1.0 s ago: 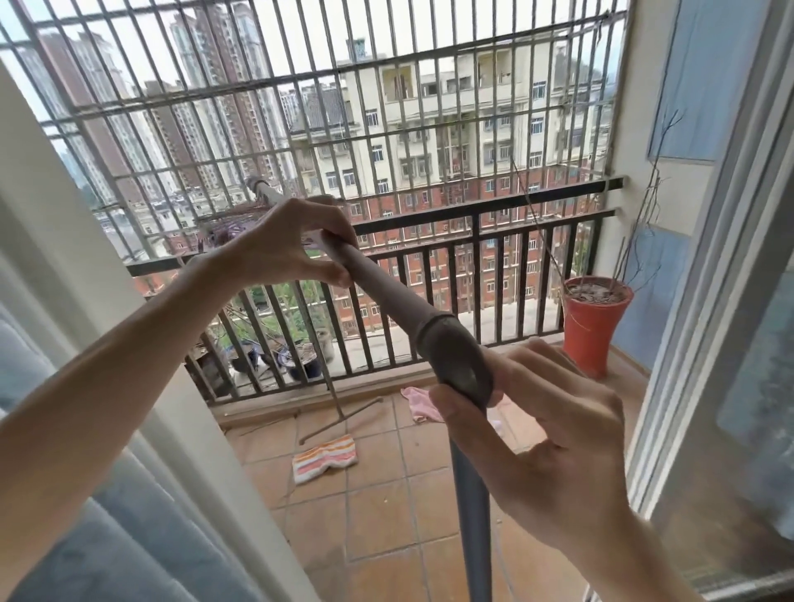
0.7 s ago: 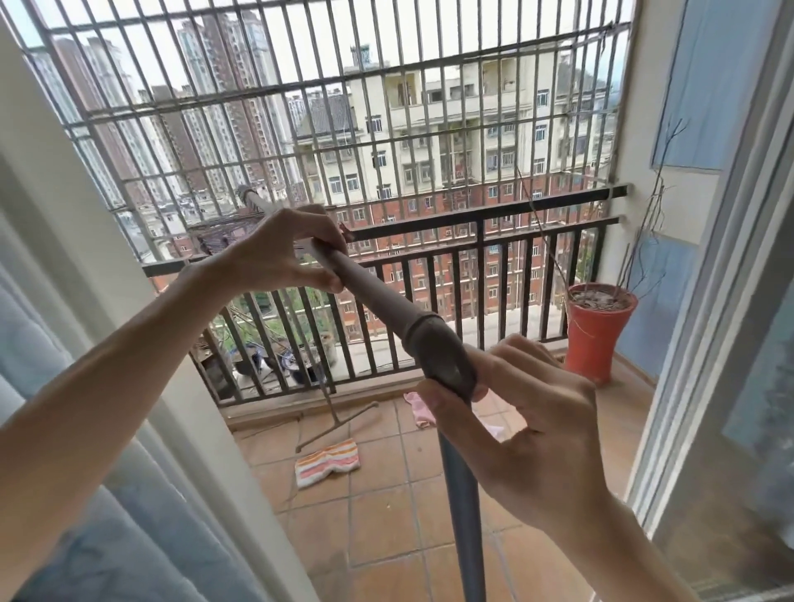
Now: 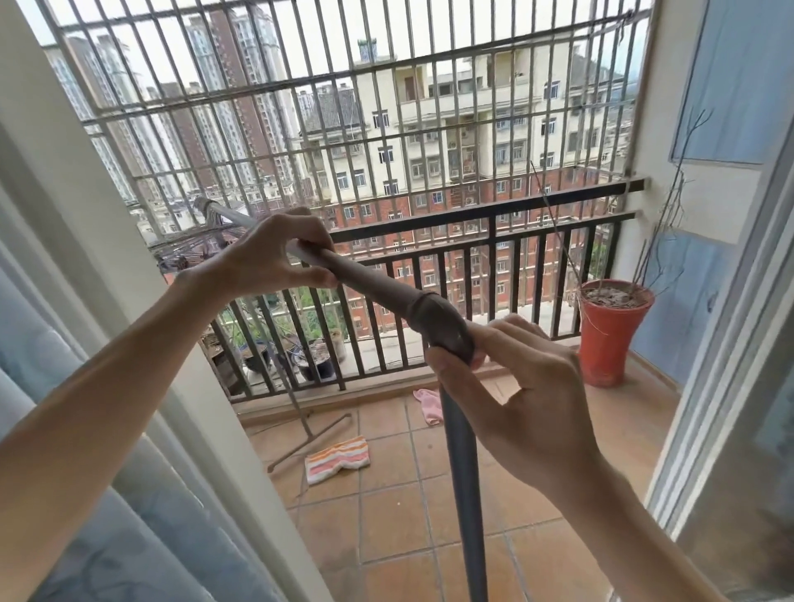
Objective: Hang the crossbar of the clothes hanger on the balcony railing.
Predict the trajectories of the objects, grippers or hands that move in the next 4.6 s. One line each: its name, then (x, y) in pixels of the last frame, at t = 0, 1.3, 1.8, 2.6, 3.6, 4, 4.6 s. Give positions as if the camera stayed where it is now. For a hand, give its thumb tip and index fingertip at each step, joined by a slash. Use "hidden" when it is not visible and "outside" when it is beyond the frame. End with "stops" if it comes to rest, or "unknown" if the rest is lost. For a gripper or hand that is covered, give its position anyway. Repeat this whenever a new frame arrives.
gray metal clothes rack: (345, 269) (327, 219) (382, 195) (460, 158) (488, 153) (517, 164) (520, 162)
left hand: (329, 280)/(328, 257) (334, 230)/(328, 223) (388, 204)/(373, 200) (472, 167)/(446, 168) (485, 157)/(484, 151) (516, 164)/(506, 164) (516, 164)/(506, 162)
right hand: (439, 350)/(439, 343) (427, 245)/(425, 246) (485, 209)/(483, 206) (558, 154)/(546, 156) (589, 139)/(576, 147) (612, 159)/(602, 161) (608, 152)/(598, 157)

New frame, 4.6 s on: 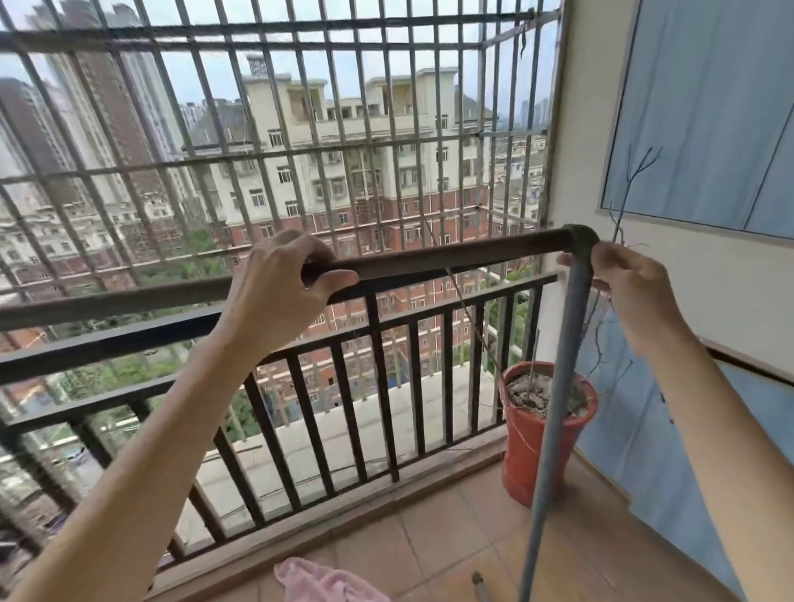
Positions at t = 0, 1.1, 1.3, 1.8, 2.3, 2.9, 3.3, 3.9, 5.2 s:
gray metal clothes rack: (366, 267) hidden hidden hidden (23, 323) (155, 298) (173, 287) (188, 252) (235, 233)
right hand: (591, 242)/(564, 249) (111, 599)/(198, 403) unknown

